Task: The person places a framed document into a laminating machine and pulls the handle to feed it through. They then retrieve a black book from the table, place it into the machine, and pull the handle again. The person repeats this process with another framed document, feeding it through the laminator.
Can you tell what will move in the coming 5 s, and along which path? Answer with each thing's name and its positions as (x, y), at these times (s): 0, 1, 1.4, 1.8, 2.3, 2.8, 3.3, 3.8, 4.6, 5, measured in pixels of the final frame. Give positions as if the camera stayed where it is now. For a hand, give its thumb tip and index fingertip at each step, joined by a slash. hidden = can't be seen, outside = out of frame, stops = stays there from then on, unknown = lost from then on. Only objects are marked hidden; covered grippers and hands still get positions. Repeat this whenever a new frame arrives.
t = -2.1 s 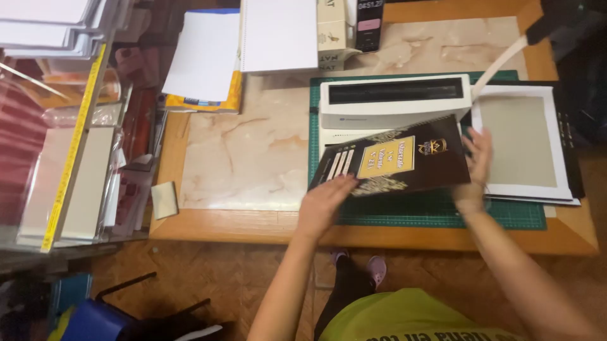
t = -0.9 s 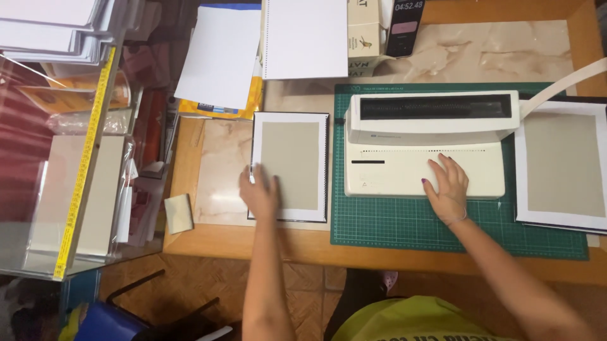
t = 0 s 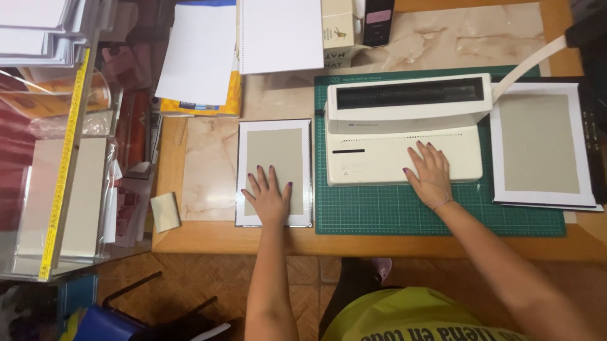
black cover board with small logo and grey backing: (539, 144) (539, 144) (541, 143) (542, 143) (521, 173) (432, 183) (429, 175) (430, 136) (404, 171) (405, 165)
left hand: (290, 184)/(271, 168) (498, 192)/(503, 169) (516, 178)/(499, 153) (505, 170)/(483, 147) (453, 166)/(456, 152) (371, 165)/(374, 145) (336, 180)/(369, 166) (352, 145)/(358, 142) (353, 178)/(358, 161) (358, 174)/(358, 154)
right hand: (405, 169)/(409, 149) (518, 165)/(523, 149) (537, 161)/(568, 144) (543, 161)/(567, 146) (606, 144)/outside (498, 184)/(501, 176) (510, 174)/(502, 173) (548, 122)/(510, 126) (466, 201)/(473, 178) (468, 195)/(475, 172)

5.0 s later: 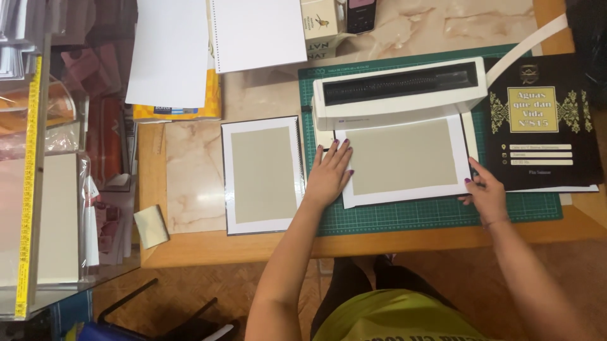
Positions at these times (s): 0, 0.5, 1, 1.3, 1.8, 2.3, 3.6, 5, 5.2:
left hand: (352, 170)/(351, 149) (350, 169)/(347, 147) (352, 208)/(344, 157) (351, 210)/(344, 159) (351, 209)/(345, 159) (352, 206)/(345, 157) (351, 204)/(345, 156) (356, 177)/(344, 144) (354, 171)/(342, 144)
right hand: (465, 183)/(472, 158) (464, 181)/(471, 156) (461, 202)/(444, 156) (465, 198)/(447, 151) (467, 197)/(447, 151) (465, 195)/(449, 150) (465, 194)/(452, 146) (461, 193)/(450, 142) (460, 190)/(447, 143)

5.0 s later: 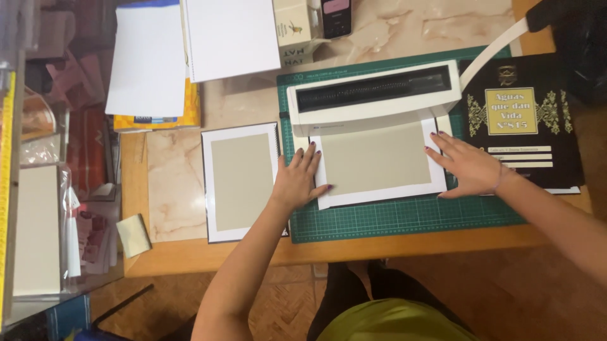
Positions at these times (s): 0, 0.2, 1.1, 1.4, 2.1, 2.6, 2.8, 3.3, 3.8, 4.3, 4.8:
white binding machine lever with black grip: (509, 35) (509, 35) (506, 65) (504, 72) (496, 117) (491, 139) (481, 145) (482, 143) (464, 155) (486, 140) (511, 71)
left hand: (331, 185)/(318, 152) (328, 179)/(317, 152) (385, 122)/(386, 74) (386, 119)/(389, 76) (393, 117)/(388, 76) (392, 118)/(387, 76) (390, 120)/(386, 78) (384, 121)/(387, 80) (390, 121)/(388, 80) (380, 128)/(386, 78) (384, 122)/(390, 76)
right hand: (439, 199)/(425, 148) (438, 195)/(423, 148) (527, 80)/(531, 78) (522, 102)/(510, 94) (507, 151)/(501, 145) (496, 176)/(493, 168) (480, 179)/(483, 170) (483, 182)/(484, 172) (462, 193)/(467, 184) (486, 180)/(494, 140) (535, 106)/(508, 75)

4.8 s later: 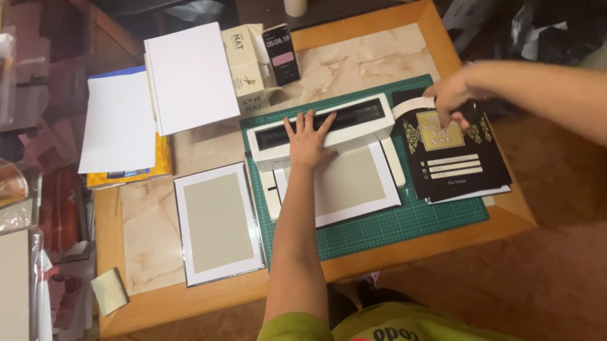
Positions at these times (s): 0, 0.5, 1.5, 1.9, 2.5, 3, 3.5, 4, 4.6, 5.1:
black cover board with small logo and grey backing: (341, 181) (341, 181) (333, 187) (333, 190) (338, 203) (283, 193) (228, 223) (225, 219) (216, 222) (216, 222)
white binding machine lever with black grip: (425, 102) (408, 75) stops
left hand: (336, 153)/(334, 115) (336, 154)/(332, 115) (342, 226)/(348, 193) (340, 228)/(348, 201) (349, 246)/(356, 217) (249, 217)/(247, 209) (194, 228)/(180, 220) (196, 229)/(174, 222) (352, 204)/(356, 192) (417, 198)/(412, 174)
right hand: (447, 128)/(426, 105) (433, 82)/(426, 86) (369, 218)/(349, 186) (367, 224)/(350, 200) (389, 232)/(362, 212) (361, 180)/(382, 146) (335, 198)/(335, 175) (332, 191)/(329, 171) (369, 189)/(364, 178) (450, 170)/(472, 150)

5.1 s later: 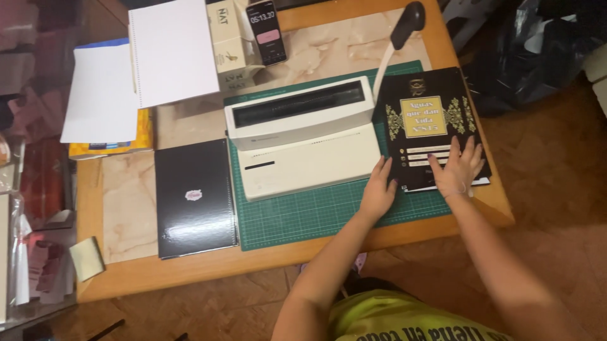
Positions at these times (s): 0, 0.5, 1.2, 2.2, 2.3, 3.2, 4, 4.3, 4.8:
black and gold cover board with grey backing: (430, 129) (426, 128) (419, 156) (311, 178) (313, 177) (319, 166) (314, 170) stops
left hand: (394, 183)/(391, 158) (399, 179)/(390, 160) (359, 168)/(362, 158) (279, 172)/(277, 160) (293, 189)/(286, 163) (296, 217)/(304, 179) stops
right hand: (431, 157)/(455, 138) (432, 163)/(459, 145) (458, 156)/(484, 139) (333, 223)/(319, 179) (335, 220)/(322, 179) (355, 205)/(333, 172) stops

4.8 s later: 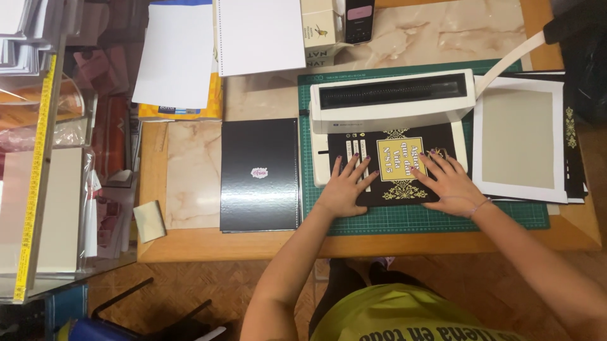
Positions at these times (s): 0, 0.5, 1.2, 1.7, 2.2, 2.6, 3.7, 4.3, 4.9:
left hand: (365, 209)/(378, 173) (364, 208)/(377, 173) (363, 208)/(377, 172) (363, 207)/(376, 171) (362, 206)/(377, 170) (361, 206)/(378, 170) (348, 168)/(328, 144) (340, 167)/(328, 146) (353, 185)/(336, 151)
right hand: (424, 205)/(410, 171) (423, 205)/(409, 170) (423, 204)/(408, 169) (423, 203)/(408, 168) (426, 202)/(408, 167) (424, 202)/(410, 166) (439, 182)/(441, 145) (438, 178)/(441, 146) (441, 201)/(440, 147)

